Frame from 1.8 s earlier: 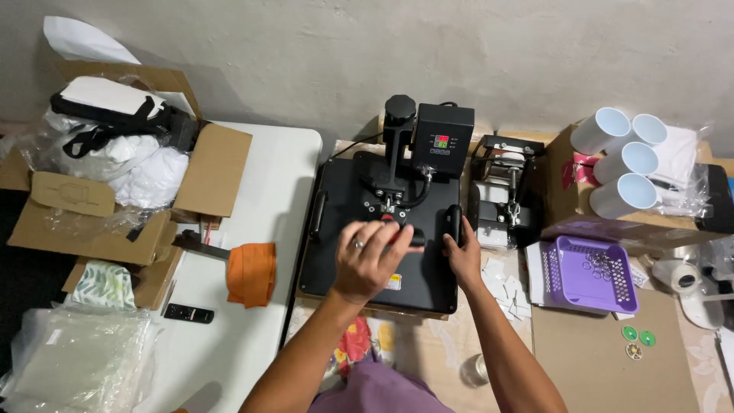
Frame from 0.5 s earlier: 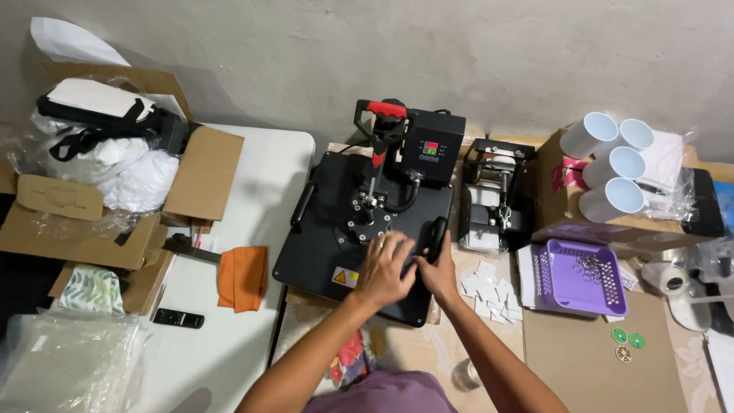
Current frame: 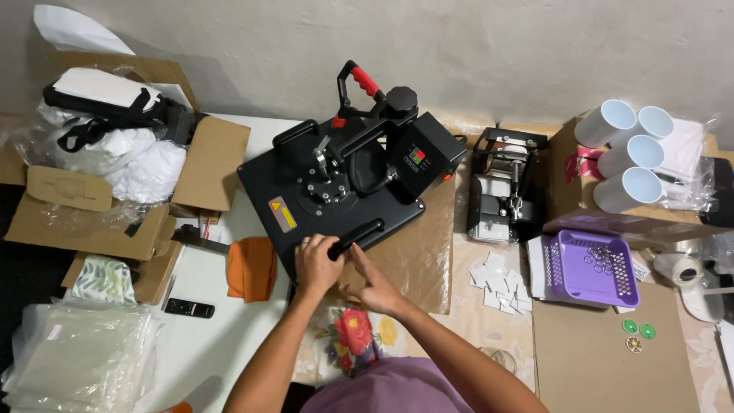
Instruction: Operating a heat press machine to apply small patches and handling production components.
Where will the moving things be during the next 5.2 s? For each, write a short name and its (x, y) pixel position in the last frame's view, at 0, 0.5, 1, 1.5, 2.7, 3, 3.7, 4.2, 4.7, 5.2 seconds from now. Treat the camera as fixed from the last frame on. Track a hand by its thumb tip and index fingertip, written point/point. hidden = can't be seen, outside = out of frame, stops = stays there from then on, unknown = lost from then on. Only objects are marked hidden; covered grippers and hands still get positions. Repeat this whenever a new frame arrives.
black heat press swing head with lever: (327, 189) (315, 147) stops
brown teflon sheet: (407, 258) (407, 258) (364, 258) (360, 260) outside outside (370, 351) (376, 343) stops
white transfer paper square: hidden hidden hidden hidden (408, 248) (408, 248) (408, 248) (409, 248) (402, 256) (408, 295)
left hand: (341, 255)/(338, 241) (283, 197)/(284, 184) (281, 189)/(273, 188) (310, 283)/(306, 279) outside outside (366, 375)/(356, 340) (356, 356)/(349, 335) (364, 342)/(360, 331) (409, 315)/(411, 270)
right hand: (342, 291)/(354, 244) (438, 296)/(448, 284) (448, 299)/(450, 302) (455, 296)/(454, 300) outside outside (417, 336)/(421, 331) (409, 260)/(420, 238) (411, 255)/(416, 252) (419, 292)/(418, 281)

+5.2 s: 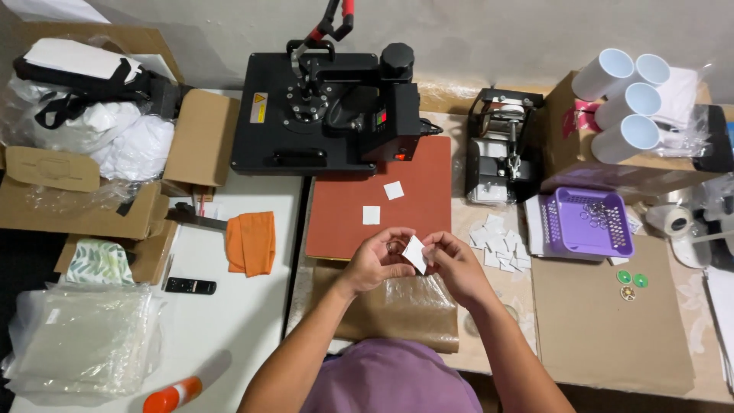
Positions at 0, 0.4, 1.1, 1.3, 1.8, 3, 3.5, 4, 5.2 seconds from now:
white transfer paper square: (414, 254) (531, 276) (658, 326) (688, 328) (584, 346) (614, 300) (628, 260) stops
white transfer paper square: (372, 215) (372, 215) (372, 215) (372, 215) (372, 215) (372, 215) (372, 215) (372, 215) (399, 227)
round purple and orange patch: hidden hidden hidden (624, 329) (657, 313) stops
left hand: (416, 274)/(415, 231) (528, 290)/(517, 253) (659, 336)/(673, 320) (656, 334)/(656, 311) (566, 354)/(558, 334) (566, 338)/(556, 311) (527, 347)/(521, 339) (454, 282)/(449, 279) (398, 238)/(390, 224)
right hand: (424, 253)/(422, 243) (523, 270)/(514, 262) (614, 315)/(613, 307) (608, 322)/(613, 311) (628, 318)/(657, 301) (607, 304)/(612, 298) (611, 284)/(609, 279) (536, 329)/(532, 325) (450, 284)/(450, 279)

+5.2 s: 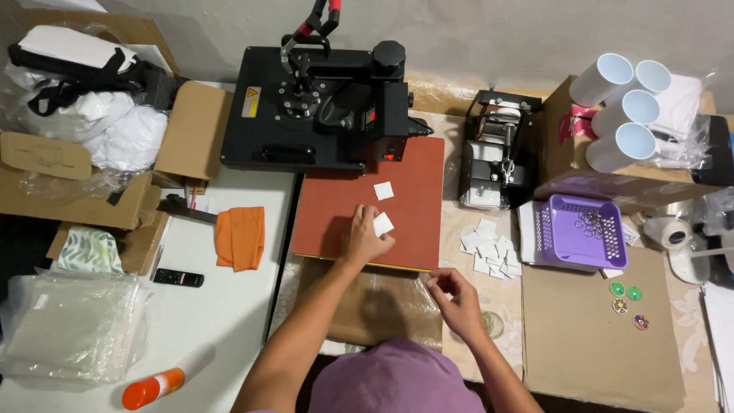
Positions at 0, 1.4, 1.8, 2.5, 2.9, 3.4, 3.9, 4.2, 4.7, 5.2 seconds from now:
white transfer paper square: (382, 224) (652, 328) (676, 336) (711, 347) (708, 358) (692, 351) (709, 357) (703, 361) (697, 357) (713, 358)
left hand: (382, 235)/(374, 220) (636, 342)/(624, 296) (639, 340)/(630, 305) (685, 363)/(681, 325) (686, 370)/(695, 342) (690, 372)/(678, 335) (684, 371)/(683, 337) (683, 376)/(694, 347) (678, 374)/(682, 341) (679, 370)/(686, 342)
right hand: (428, 283)/(429, 278) (645, 332)/(656, 349) (679, 341)/(697, 366) (689, 348)/(696, 348) (683, 347)/(690, 353) (669, 342)/(675, 348) (692, 348)/(698, 353) (677, 349)/(684, 353) (679, 344)/(685, 352) (693, 351)/(702, 357)

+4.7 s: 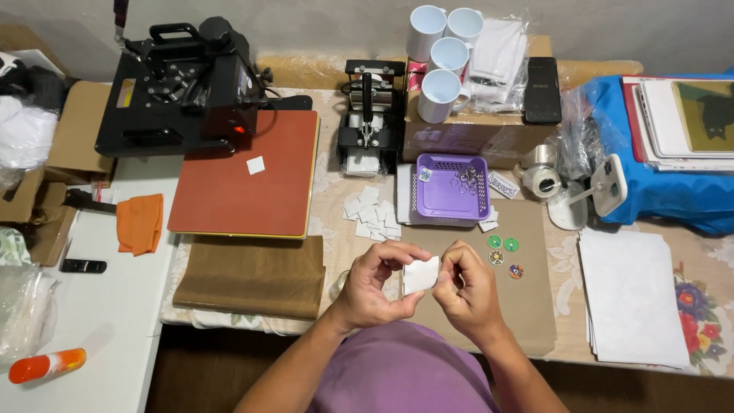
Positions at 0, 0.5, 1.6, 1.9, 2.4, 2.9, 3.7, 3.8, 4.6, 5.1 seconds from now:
white transfer paper square: (420, 275) (421, 271) (415, 268) (411, 265) (417, 277) (415, 275) (421, 274) (422, 275) (428, 260) (418, 248)
left hand: (424, 297)/(412, 263) (425, 293)/(411, 263) (426, 293)/(408, 255) (418, 288)/(402, 256) (422, 298)/(409, 268) (422, 297)/(405, 264) (428, 298)/(406, 265) (431, 299)/(406, 266) (433, 284)/(413, 249) (412, 257)/(402, 237)
right hand: (441, 271)/(448, 279) (437, 274)/(441, 278) (433, 272)/(440, 278) (428, 273)/(436, 273) (438, 277)/(442, 281) (435, 274)/(440, 281) (446, 276)/(447, 280) (448, 271)/(447, 279) (454, 261)/(458, 257) (596, 260)/(594, 259)

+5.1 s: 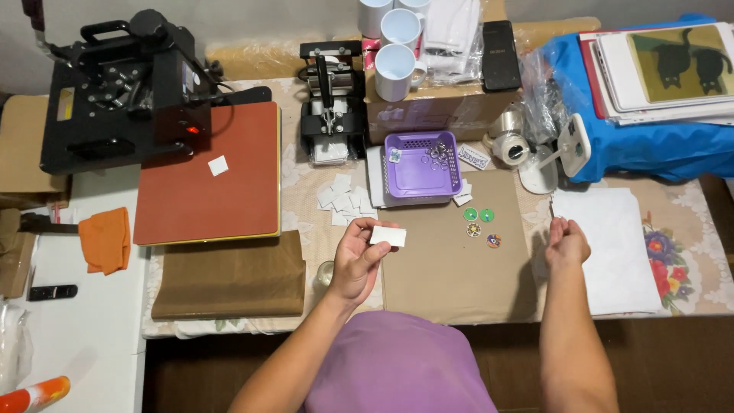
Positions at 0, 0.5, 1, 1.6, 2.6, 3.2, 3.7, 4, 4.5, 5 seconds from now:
white transfer paper square: (389, 236) (421, 242) (465, 267) (414, 270) (433, 260) (473, 187) (464, 196) stops
round reddish-brown patch: hidden hidden (471, 265) (494, 226) (507, 225) stops
left hand: (387, 244)/(376, 225) (426, 257)/(406, 230) (458, 278)/(469, 252) (401, 272)/(400, 254) (420, 265)/(417, 245) (387, 289)/(381, 277) (350, 284)/(347, 276) (305, 269)/(303, 264) (233, 247)/(231, 243) (218, 268)/(217, 265)
right hand: (573, 222)/(571, 222) (502, 236)/(501, 231) (467, 247)/(452, 249) (476, 229)/(496, 215) (435, 270)/(443, 248) (477, 196)/(486, 195) (385, 267)/(388, 261) (351, 226)/(355, 217) (259, 185)/(268, 169) (215, 180)/(235, 163)

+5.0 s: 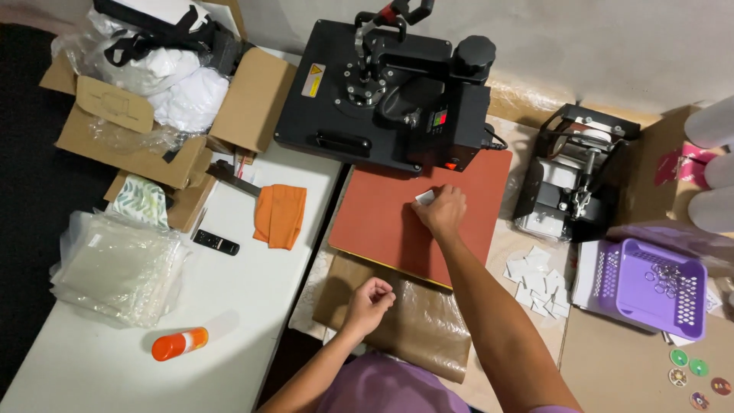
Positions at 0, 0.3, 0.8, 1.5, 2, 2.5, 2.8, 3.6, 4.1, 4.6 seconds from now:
white transfer paper square: (424, 198) (417, 212) (488, 273) (729, 405) outside outside outside outside outside outside
left hand: (393, 296)/(391, 291) (391, 252)/(385, 241) (477, 270)/(469, 270) (706, 382)/(699, 363) (714, 377)/(706, 366) (726, 390)/(710, 378) outside outside/(733, 385) outside outside
right hand: (414, 203)/(440, 194) (417, 215)/(425, 200) (486, 266)/(493, 255) outside outside outside outside outside outside outside

